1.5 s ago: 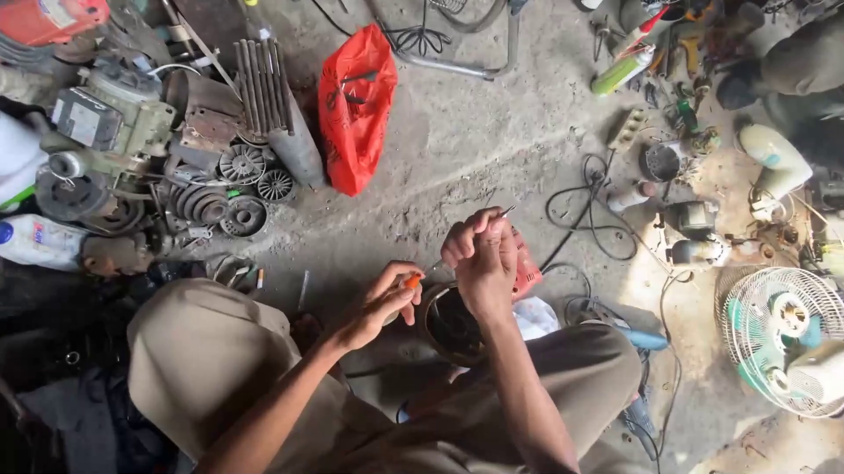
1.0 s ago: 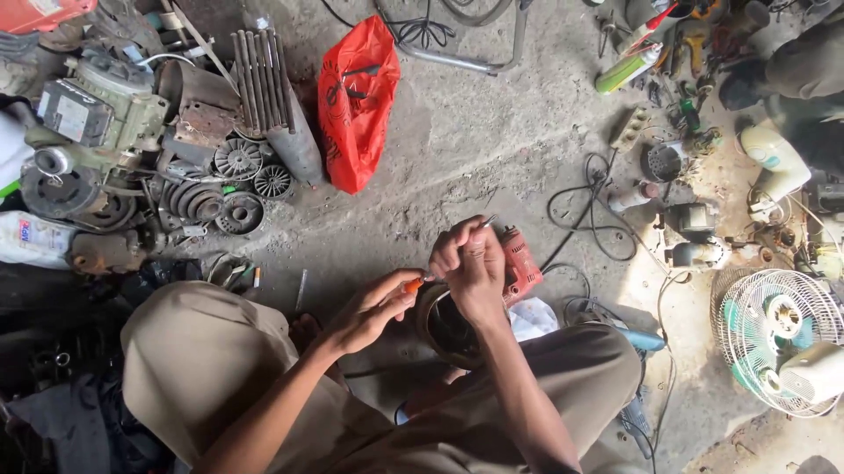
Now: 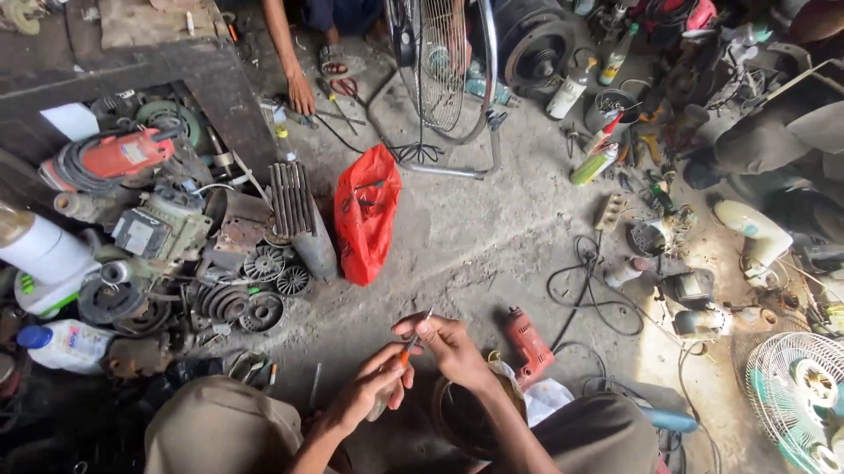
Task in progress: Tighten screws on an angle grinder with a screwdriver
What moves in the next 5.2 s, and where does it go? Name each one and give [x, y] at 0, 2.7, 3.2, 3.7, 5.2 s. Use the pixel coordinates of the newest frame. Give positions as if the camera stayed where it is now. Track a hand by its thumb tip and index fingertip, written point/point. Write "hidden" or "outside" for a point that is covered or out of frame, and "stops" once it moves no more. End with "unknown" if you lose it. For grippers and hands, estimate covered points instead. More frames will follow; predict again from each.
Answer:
red and black angle grinder: hidden outside [721, 435] [794, 342] [369, 440]
clear screwdriver handle with orange collar: [390, 382] hidden hidden [372, 349] hidden
metal screwdriver shaft: [419, 329] hidden hidden [359, 297] [355, 357]
right hand: [416, 326]/[397, 331] [651, 473]/[668, 464] [696, 425]/[730, 430] [804, 392]/[772, 319] [372, 392]/[378, 398]

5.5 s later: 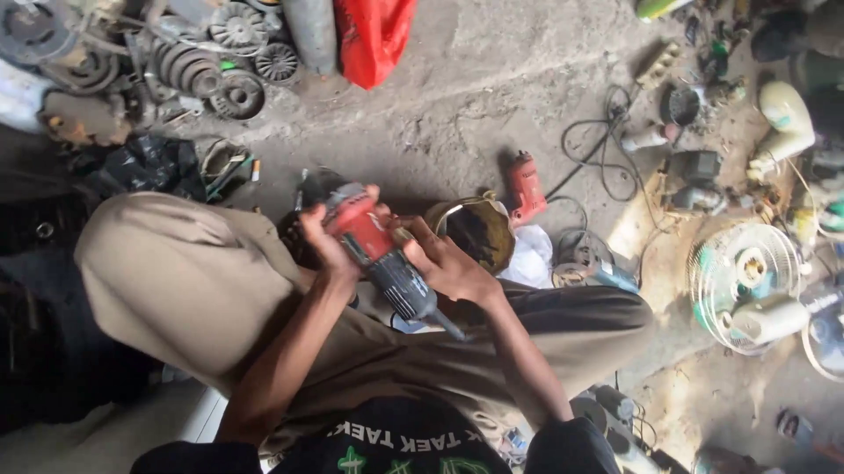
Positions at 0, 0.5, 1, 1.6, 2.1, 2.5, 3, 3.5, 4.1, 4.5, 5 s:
red and black angle grinder: [373, 250] [321, 203] [377, 232] [387, 225] [394, 221] [381, 220] [323, 220] [340, 194] [340, 208] [359, 205] [272, 214]
clear screwdriver handle with orange collar: hidden [365, 200] [392, 219] [428, 244] [438, 230] [468, 217] [510, 199] [496, 177] [514, 191] [471, 155] hidden
metal screwdriver shaft: hidden hidden hidden [395, 107] [422, 116] [444, 124] [474, 135] [467, 88] hidden hidden hidden
left hand: [323, 205]/[372, 185] [256, 185]/[305, 153] [336, 187]/[373, 181] [345, 153]/[424, 131] [358, 168]/[405, 123] [335, 159]/[385, 119] [355, 233]/[337, 144] [378, 211]/[351, 149] [372, 241]/[357, 171] [376, 218]/[368, 164] [316, 241]/[307, 188]
right hand: [402, 235]/[392, 231] [547, 288]/[541, 280] [730, 272]/[747, 288] [464, 211]/[438, 167] [426, 164]/[417, 133] [421, 191]/[417, 157] [508, 226]/[505, 168] [490, 233]/[496, 196] [484, 199]/[476, 175] [477, 152]/[456, 163] [386, 312]/[396, 308]

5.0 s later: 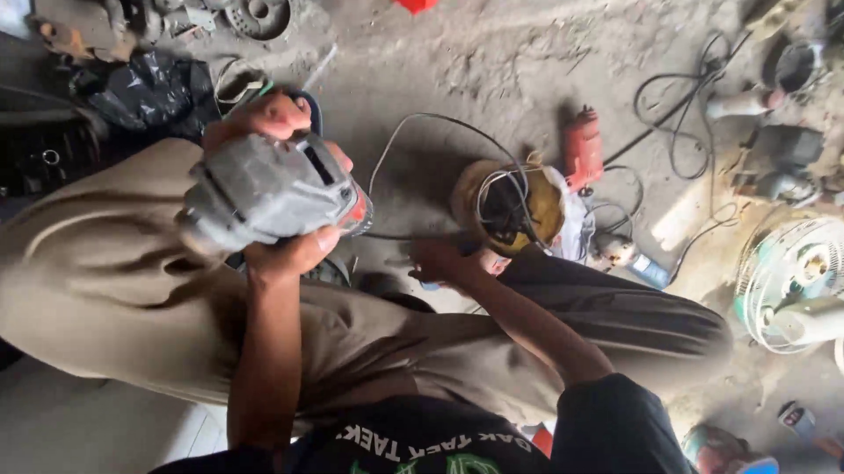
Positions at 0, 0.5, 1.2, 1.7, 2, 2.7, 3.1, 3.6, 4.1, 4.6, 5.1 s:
red and black angle grinder: [283, 195] [263, 234] [300, 189] [382, 260] [398, 266] [413, 284] [410, 275] [407, 271] [398, 270] [417, 245] [432, 261]
clear screwdriver handle with orange collar: hidden hidden [411, 244] [516, 206] [508, 196] [565, 104] [536, 113] [505, 150] [571, 138] [586, 132] [593, 137]
metal screwdriver shaft: hidden hidden hidden [460, 166] [459, 172] [484, 208] [475, 206] [473, 204] [471, 202] [500, 193] [521, 216]
left hand: [336, 232]/[329, 161] [320, 260]/[344, 219] [330, 233]/[333, 141] [397, 306]/[450, 204] [427, 266]/[446, 210] [456, 292]/[459, 253] [453, 285]/[456, 248] [452, 276]/[454, 222] [425, 262]/[442, 208] [433, 216]/[439, 196] [461, 233]/[448, 200]
right hand: [406, 273]/[417, 268] [355, 256]/[355, 248] [428, 227]/[428, 239] [464, 217]/[485, 232] [459, 214]/[457, 212] [571, 123]/[524, 117] [495, 143]/[503, 143] [471, 189]/[457, 164] [548, 143]/[576, 99] [609, 124]/[643, 99] [611, 126]/[630, 107]

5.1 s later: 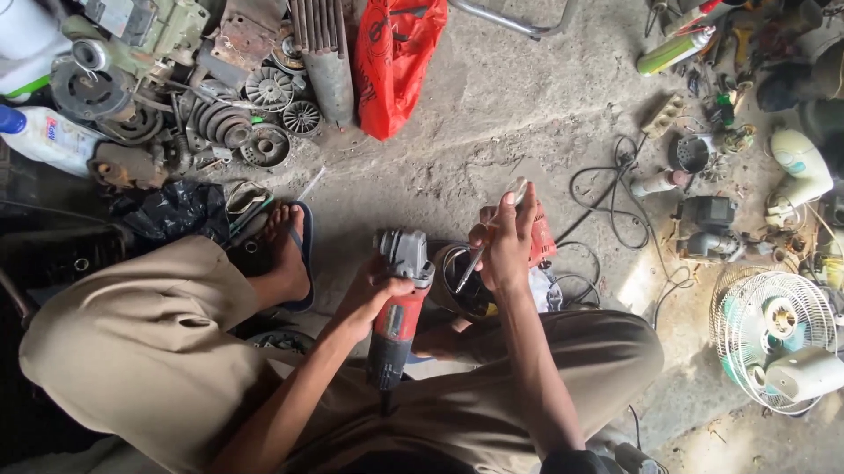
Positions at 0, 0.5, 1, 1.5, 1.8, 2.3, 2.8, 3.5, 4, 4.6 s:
red and black angle grinder: [397, 309] [394, 292] [399, 281] stops
clear screwdriver handle with orange collar: [508, 207] [511, 203] [510, 199] [503, 202] [492, 196] [497, 191] stops
metal screwdriver shaft: [468, 271] [456, 267] [435, 268] [440, 266] [436, 264] stops
left hand: [416, 281]/[408, 262] [429, 308]/[413, 261] [419, 303]/[400, 267] stops
right hand: [514, 196]/[531, 185] [484, 212]/[544, 179] [457, 231]/[556, 179] [454, 233]/[547, 183] [456, 217]/[532, 169] [464, 216]/[530, 162] [460, 214]/[548, 157] [462, 204]/[529, 157] [464, 209]/[537, 155] [456, 208]/[531, 153]

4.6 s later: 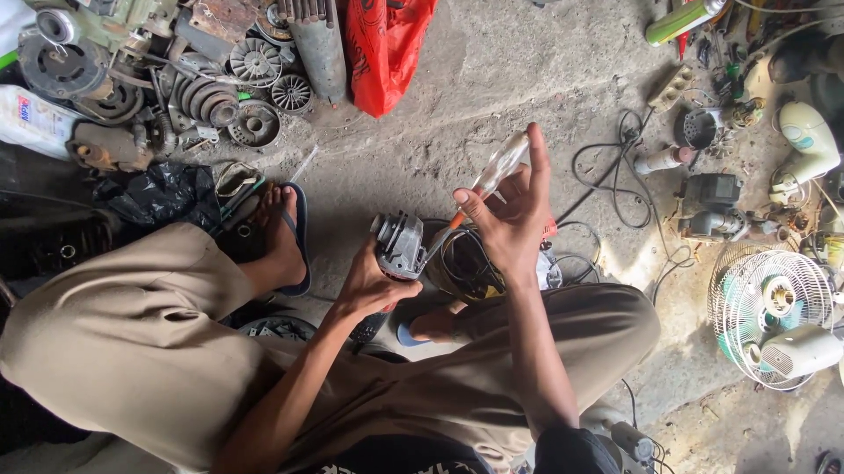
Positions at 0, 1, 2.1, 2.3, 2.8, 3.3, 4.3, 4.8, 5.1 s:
red and black angle grinder: [397, 263] [396, 263] [401, 269] [401, 268] [398, 265] [404, 269] [404, 281] [389, 297] [388, 299]
clear screwdriver handle with orange collar: [497, 170] [499, 171] [507, 196] [511, 192] [511, 195] [513, 201] [504, 253] [500, 298] [522, 299]
metal screwdriver shaft: [434, 250] [434, 249] [440, 259] [443, 256] [440, 257] [443, 264] [440, 287] [442, 310] [471, 306]
left hand: [423, 287]/[399, 243] [421, 289]/[397, 248] [423, 293]/[403, 251] [424, 292]/[401, 253] [423, 296]/[402, 253] [421, 297]/[403, 256] [413, 315]/[418, 258] [405, 330]/[427, 252] [400, 336]/[423, 260]
right hand: [458, 192]/[539, 133] [461, 191]/[542, 133] [479, 199]/[536, 156] [491, 193]/[531, 154] [525, 186]/[510, 166] [477, 217]/[527, 164] [516, 277]/[505, 254] [503, 315]/[485, 295] [523, 311]/[509, 298]

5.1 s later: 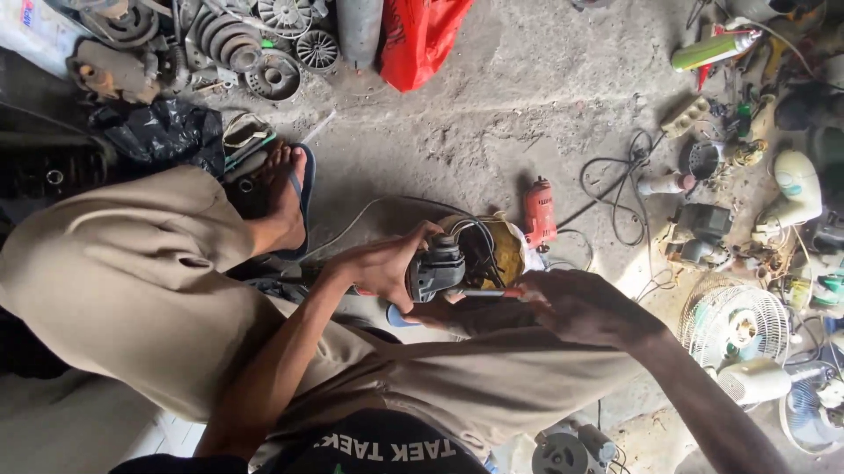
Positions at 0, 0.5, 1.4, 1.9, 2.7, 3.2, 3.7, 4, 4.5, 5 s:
red and black angle grinder: [402, 273] [402, 245] [389, 177] [366, 177] [358, 179] [362, 176] [356, 177] [356, 172] [363, 178] [368, 171]
clear screwdriver handle with orange collar: [533, 294] [500, 240] [485, 254] [428, 296] [424, 298] [424, 300] [419, 302] [419, 305] [416, 321] [411, 329]
metal screwdriver shaft: [480, 292] [523, 175] [522, 204] [403, 256] [396, 255] [396, 254] [393, 261] [394, 258] [394, 270] [392, 270]
left hand: [410, 310]/[443, 239] [416, 286]/[453, 212] [405, 181]/[411, 177] [381, 176]/[382, 175] [375, 176]/[380, 178] [377, 180]/[381, 179] [371, 177]/[377, 180] [378, 183]/[380, 181] [385, 190]/[384, 184] [391, 195]/[394, 191]
right hand: [532, 305]/[519, 291] [439, 245]/[479, 231] [459, 244]/[464, 261] [428, 307]/[425, 275] [416, 306]/[420, 276] [416, 306]/[418, 277] [413, 311]/[415, 280] [410, 310]/[416, 281] [406, 322]/[409, 308] [412, 328]/[396, 322]

